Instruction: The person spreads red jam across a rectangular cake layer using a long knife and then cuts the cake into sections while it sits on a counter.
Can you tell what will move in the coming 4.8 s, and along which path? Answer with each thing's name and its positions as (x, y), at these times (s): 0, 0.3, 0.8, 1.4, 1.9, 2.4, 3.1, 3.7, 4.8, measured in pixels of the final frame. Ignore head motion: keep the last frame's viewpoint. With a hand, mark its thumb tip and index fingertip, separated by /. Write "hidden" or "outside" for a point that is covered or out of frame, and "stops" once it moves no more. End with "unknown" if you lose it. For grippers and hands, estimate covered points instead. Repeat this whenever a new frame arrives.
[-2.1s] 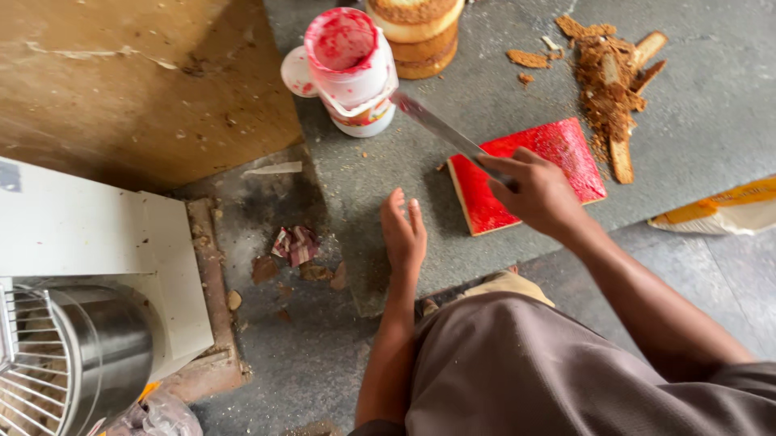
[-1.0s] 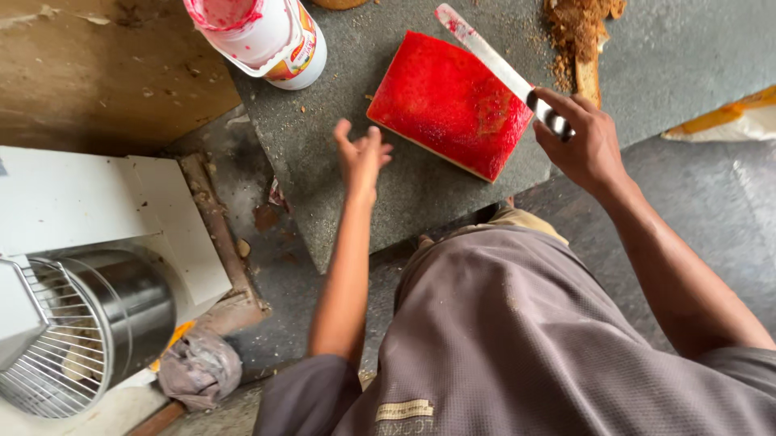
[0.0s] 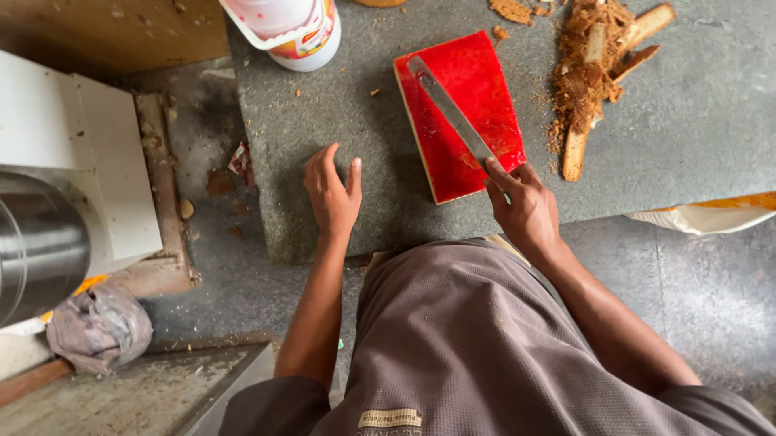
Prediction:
long knife with green and black handle: (461, 125) (450, 126) (418, 161) outside (452, 98) (438, 154) outside (581, 75) (528, 41)
left hand: (356, 161)/(333, 143) (361, 158)/(340, 141) (359, 157)/(340, 140) (370, 155)/(354, 140) (361, 148)/(346, 131) (359, 150)/(344, 133) (361, 150)/(345, 134) (364, 148)/(348, 134) (414, 150)/(425, 171)
right hand: (486, 185)/(484, 162) (471, 185)/(472, 163) (448, 222)/(446, 198) (348, 54)/(334, 1) (474, 172)/(474, 137) (465, 216)/(462, 186) (367, 53)/(362, 4) (559, 133)/(587, 111) (559, 108)/(563, 77)

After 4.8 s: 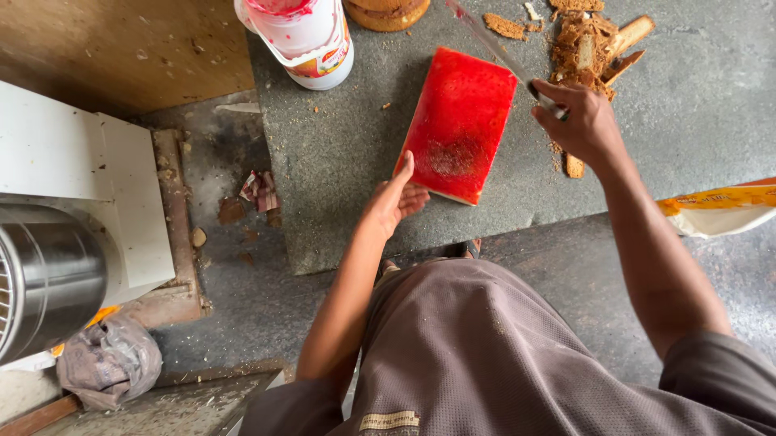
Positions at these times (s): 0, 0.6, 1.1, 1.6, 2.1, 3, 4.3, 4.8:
long knife with green and black handle: (503, 56) (443, 163) (520, 70) (461, 118) (461, 167) (550, 103) (544, 103) (514, 114)
rectangular cake with red jam top: (457, 125) (459, 112) (458, 111) (464, 95) (464, 95) (471, 99) (477, 92) (477, 92)
left hand: (408, 157)/(421, 179) (347, 167)/(353, 169) (400, 140)/(381, 138) (369, 153)/(363, 144) (353, 138)/(352, 136) (433, 54)/(406, 34) (396, 113)/(369, 93) (377, 131)/(358, 107)
right hand: (537, 112)/(538, 85) (487, 180)/(470, 170) (548, 126)/(550, 102) (489, 164)/(483, 140) (476, 234)/(482, 208) (520, 155)/(524, 147) (548, 161)/(559, 141) (520, 174)/(527, 154)

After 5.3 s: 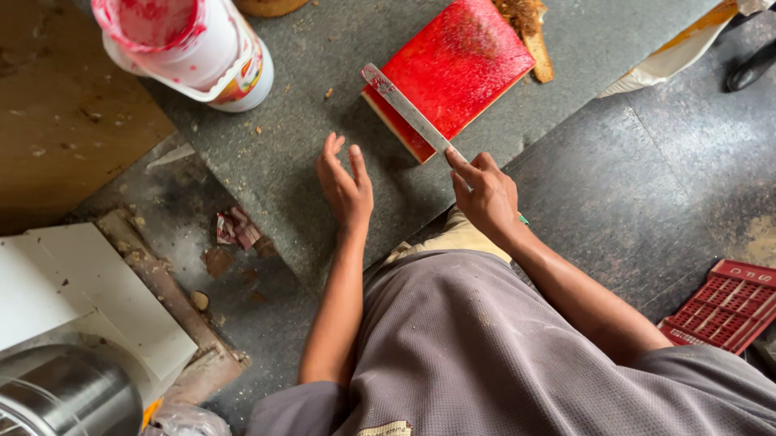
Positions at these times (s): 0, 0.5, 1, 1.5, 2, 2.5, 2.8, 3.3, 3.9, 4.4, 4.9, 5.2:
long knife with green and black handle: (416, 120) (385, 134) outside (383, 43) (409, 30) outside outside (513, 39) (480, 80) (500, 118) (497, 121) (494, 115)
rectangular cake with red jam top: (447, 75) (447, 75) (447, 75) (447, 75) (447, 75) (447, 75) (443, 74) (397, 90) (421, 92) stops
left hand: (355, 149)/(331, 134) (345, 151)/(323, 134) (355, 140)/(333, 125) (342, 146)/(347, 133) (418, 163)/(406, 136) (434, 184)/(371, 121) (429, 178)/(358, 116) (337, 115)/(278, 92) (372, 152)/(342, 101) (374, 152)/(349, 99) (375, 149)/(351, 100) (372, 145)/(353, 99)
right hand: (453, 177)/(448, 152) (428, 191)/(421, 166) (258, 48)/(220, 2) (418, 131)/(418, 89) (410, 110)/(407, 81) (522, 30)/(543, 5) (507, 58)/(526, 41) (515, 114)/(523, 84) (503, 108)/(488, 74) (527, 182)/(523, 152) (521, 187)/(517, 153) (518, 173)/(514, 139)

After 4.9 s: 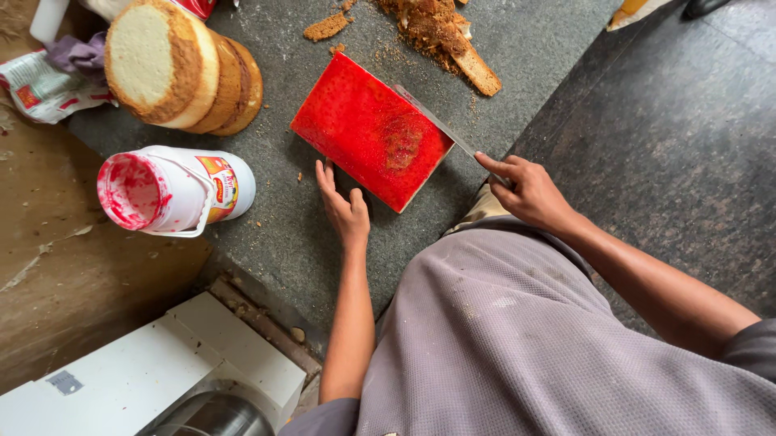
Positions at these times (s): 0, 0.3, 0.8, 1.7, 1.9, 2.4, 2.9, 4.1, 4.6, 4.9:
long knife with green and black handle: (446, 131) (446, 125) (486, 84) (454, 62) (449, 95) (440, 106) (476, 142) (339, 125) (465, 68) (423, 88)
left hand: (352, 192)/(316, 161) (350, 190)/(317, 159) (363, 180)/(317, 164) (415, 199)/(337, 182) (408, 197)/(340, 182) (401, 196)/(337, 184) (400, 198)/(340, 186) (408, 197)/(352, 182) stops
right hand: (493, 183)/(477, 153) (490, 169)/(474, 139) (487, 141)/(490, 120) (480, 126)/(470, 90) (483, 146)/(472, 114) (461, 141)/(457, 110) (509, 190)/(498, 160) (405, 151)/(380, 131) (474, 132)/(473, 117) (442, 130)/(440, 121)

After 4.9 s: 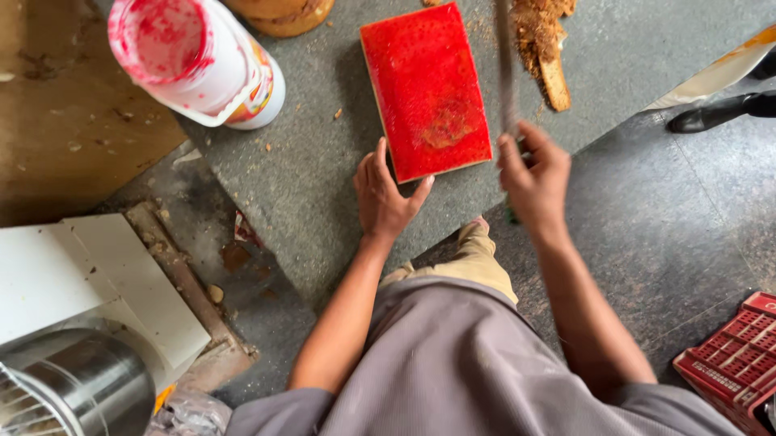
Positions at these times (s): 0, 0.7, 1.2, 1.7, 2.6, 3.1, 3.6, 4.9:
long knife with green and black handle: (507, 79) (434, 78) (442, 76) (433, 81) (433, 81) (435, 83) (438, 82) (441, 98)
right hand: (505, 131)/(504, 119) (445, 151)/(450, 131) (449, 147)/(455, 121) (442, 154)/(447, 127) (440, 152)/(448, 128) (443, 155)/(453, 131) (445, 154)/(456, 131) (452, 166)/(458, 143)

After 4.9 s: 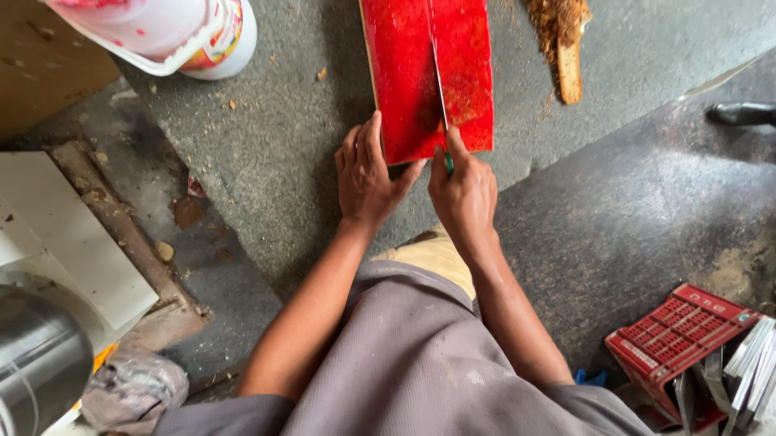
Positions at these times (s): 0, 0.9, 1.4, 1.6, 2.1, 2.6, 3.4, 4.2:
long knife with green and black handle: (438, 75) (443, 120) (444, 124) (442, 123) (445, 129) (444, 128) (450, 139) (457, 198)
left hand: (424, 158)/(374, 111) (426, 153)/(374, 108) (428, 152)/(373, 106) (428, 154)/(373, 107) (424, 149)/(366, 96) (426, 146)/(369, 92) (430, 142)/(375, 92) (428, 141)/(377, 93)
right hand: (441, 155)/(451, 129) (443, 183)/(452, 161) (443, 183)/(456, 160) (441, 182)/(453, 161) (440, 189)/(452, 173) (439, 188)/(450, 170) (445, 199)/(455, 183) (463, 278)/(474, 253)

